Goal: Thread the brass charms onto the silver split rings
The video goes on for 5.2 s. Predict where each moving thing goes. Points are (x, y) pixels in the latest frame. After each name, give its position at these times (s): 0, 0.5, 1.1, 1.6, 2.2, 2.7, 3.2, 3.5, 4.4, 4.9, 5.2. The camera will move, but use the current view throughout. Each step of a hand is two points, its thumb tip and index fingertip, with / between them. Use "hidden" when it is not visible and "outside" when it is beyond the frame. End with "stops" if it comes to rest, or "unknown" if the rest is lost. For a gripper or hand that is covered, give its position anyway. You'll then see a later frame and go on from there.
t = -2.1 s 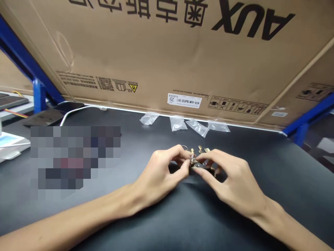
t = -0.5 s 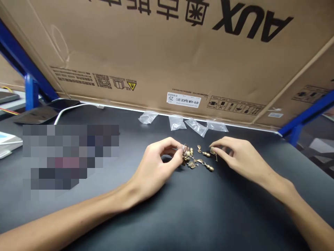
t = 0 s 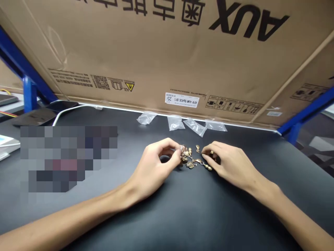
silver split ring with brass charms: (184, 153) (191, 161) (193, 165) (192, 165) (189, 165) (191, 164) (188, 161) (188, 160) (212, 148) (205, 146) (205, 146)
silver split ring with brass charms: hidden hidden hidden hidden hidden hidden hidden hidden (164, 171) (188, 162) (192, 162)
left hand: (184, 151)/(185, 156) (187, 167)/(192, 170) (188, 168)/(192, 170) (188, 168)/(191, 171) (185, 160)/(191, 160) (186, 162)/(190, 161) (182, 158)/(176, 168) (181, 159)/(172, 168) (159, 166)/(163, 169) (179, 164)/(179, 166) (186, 166)/(190, 166)
right hand: (206, 156)/(205, 157) (201, 158)/(199, 163) (200, 165)/(198, 169) (199, 166)/(198, 170) (199, 168)/(196, 169) (200, 164)/(198, 166) (197, 169)/(194, 168) (196, 171)/(192, 171) (213, 143)/(213, 146) (198, 164)/(197, 162) (200, 164)/(194, 164)

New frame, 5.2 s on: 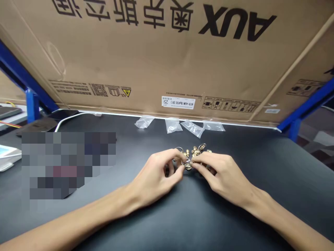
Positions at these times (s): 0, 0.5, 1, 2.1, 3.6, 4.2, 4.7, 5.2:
silver split ring with brass charms: (187, 164) (188, 170) (182, 159) (181, 161) (186, 166) (186, 170) (183, 164) (184, 165)
flat brass charm: (209, 151) (209, 151) (209, 151) (201, 158) hidden hidden hidden hidden
brass gourd charm: (205, 168) (205, 168) (205, 168) (205, 168) (194, 172) (188, 176) hidden hidden
left hand: (182, 168)/(186, 169) (186, 178)/(188, 183) (177, 166)/(181, 167) (177, 168)/(178, 171) (178, 171)/(179, 174) (181, 173)/(181, 178) (177, 167)/(177, 171) (177, 168)/(177, 171)
right hand: (196, 165)/(190, 166) (195, 170)/(188, 171) (215, 151)/(217, 157) (206, 159)/(205, 161) (197, 165)/(193, 167) (192, 170)/(190, 173) (202, 156)/(195, 154) (203, 155)/(201, 152)

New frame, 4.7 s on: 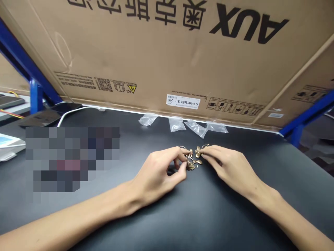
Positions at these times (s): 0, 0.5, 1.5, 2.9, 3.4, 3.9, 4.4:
left hand: (183, 165)/(183, 169) (183, 167)/(183, 169) (181, 164)/(182, 167) (186, 166)/(191, 158) (181, 159)/(185, 159) (183, 162)/(190, 160) (182, 159)/(179, 167)
right hand: (207, 156)/(200, 153) (208, 155)/(205, 152) (201, 156)/(200, 156) (201, 167)/(192, 166) (197, 169)/(191, 169) (198, 169)/(193, 168) (192, 174)/(192, 170)

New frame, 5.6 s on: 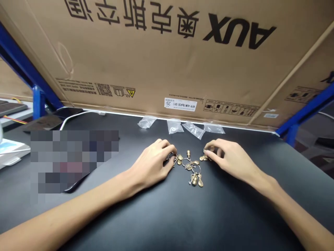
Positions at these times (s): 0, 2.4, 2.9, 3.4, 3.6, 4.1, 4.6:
silver split ring with brass charms: (176, 159) (168, 156) (168, 156) (168, 156) (168, 156) (167, 151) (175, 136)
right hand: (207, 152)/(207, 152) (211, 144)/(212, 137) (214, 146)/(215, 140) unknown

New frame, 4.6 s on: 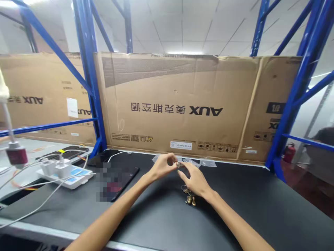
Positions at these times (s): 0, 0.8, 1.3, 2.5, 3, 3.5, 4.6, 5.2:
silver split ring with brass charms: (178, 165) (180, 167) (180, 167) (183, 167) (183, 169) (182, 171) (185, 172) (186, 173)
left hand: (178, 163)/(176, 163) (181, 163)/(181, 164) (180, 164)/(181, 163) (182, 165)/(184, 165) (183, 167)/(184, 168) (184, 168)/(183, 167) (185, 171)/(185, 170) (184, 174)/(182, 175)
right hand: (180, 172)/(178, 164) (181, 169)/(179, 173) (182, 169)/(179, 168) (186, 170)/(181, 170) (185, 169)/(182, 174) (181, 171)/(181, 173) (184, 174)/(187, 180) (184, 173)/(182, 173)

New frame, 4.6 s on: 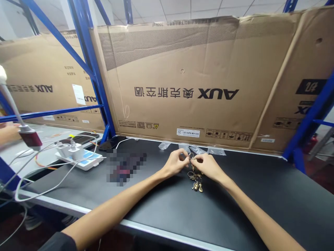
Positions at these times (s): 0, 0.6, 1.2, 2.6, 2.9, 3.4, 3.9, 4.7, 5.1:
silver split ring with brass charms: (192, 158) (192, 159) (191, 156) (192, 159) (190, 162) (196, 162) (191, 170) (190, 161) (191, 158)
left hand: (191, 158)/(191, 157) (190, 160)/(188, 161) (189, 154)/(190, 155) (192, 160)/(192, 158) (190, 155)/(190, 154) (189, 157)/(190, 155) (191, 166)/(189, 163) (189, 156)/(190, 156) (190, 152)/(189, 154)
right hand: (190, 160)/(193, 166) (190, 159)/(188, 160) (191, 156)/(192, 163) (192, 162)/(194, 167) (189, 161)/(191, 168) (193, 157)/(193, 164) (209, 161)/(210, 159) (193, 162)/(187, 160) (191, 158)/(190, 164)

